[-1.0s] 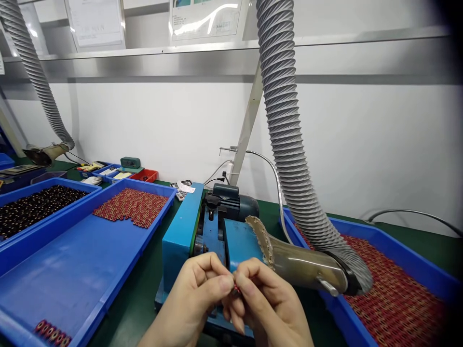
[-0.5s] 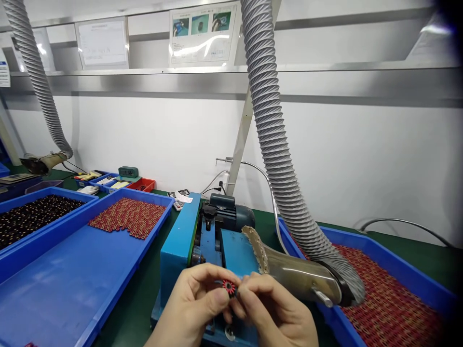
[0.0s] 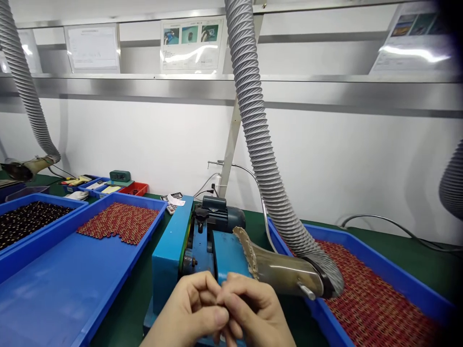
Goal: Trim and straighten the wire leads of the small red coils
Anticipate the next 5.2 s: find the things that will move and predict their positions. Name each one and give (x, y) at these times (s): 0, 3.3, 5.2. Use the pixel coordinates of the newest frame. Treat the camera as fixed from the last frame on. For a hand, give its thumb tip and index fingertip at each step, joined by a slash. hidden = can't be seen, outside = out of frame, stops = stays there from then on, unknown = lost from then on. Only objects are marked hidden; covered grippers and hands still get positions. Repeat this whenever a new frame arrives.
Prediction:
left hand: (233, 309)/(221, 307) (206, 294)/(217, 309) (205, 294)/(215, 313)
right hand: (226, 290)/(216, 308) (220, 290)/(216, 307) (218, 298)/(215, 300)

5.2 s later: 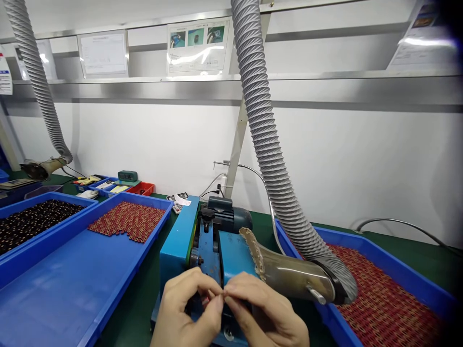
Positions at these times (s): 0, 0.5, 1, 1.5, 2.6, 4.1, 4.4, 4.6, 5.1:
small red wire-wound ring coil: hidden hidden hidden hidden hidden (214, 290) (223, 285) (218, 285) (214, 278)
left hand: (211, 291)/(221, 309) (214, 289)/(228, 305) (213, 292)/(223, 311) (211, 291)/(220, 310) (213, 293)/(228, 311) (192, 265)/(194, 279) (219, 306)/(233, 284) (217, 289)/(225, 283) (208, 270)/(210, 279)
right hand: (224, 296)/(222, 297) (234, 279)/(235, 313) (228, 294)/(223, 305) (232, 293)/(227, 299) (239, 275)/(240, 316) (218, 284)/(217, 283) unknown

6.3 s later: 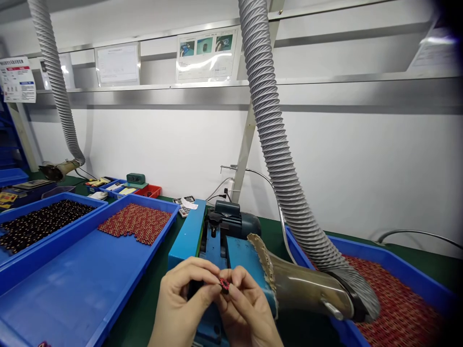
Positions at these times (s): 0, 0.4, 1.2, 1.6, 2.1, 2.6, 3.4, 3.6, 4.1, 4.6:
small red wire-wound ring coil: (224, 286) (219, 308) (222, 303) (220, 301) (220, 302) (219, 308) (219, 304) (220, 303) (220, 295) (217, 299)
left hand: (222, 280)/(221, 289) (198, 265)/(199, 277) (219, 292)/(223, 299) (204, 276)/(211, 271) (220, 286)/(220, 294) (202, 271)/(198, 289) (217, 283)/(216, 296) (218, 284)/(218, 295) (193, 269)/(199, 274) (211, 287)/(223, 298)
right hand: (230, 285)/(237, 287) (228, 300)/(231, 299) (226, 299)/(236, 298) (225, 304)/(236, 304) (222, 301)/(236, 306) (228, 299)/(232, 302) (226, 297)/(232, 301) (226, 297)/(232, 300) (223, 289)/(230, 293) unknown

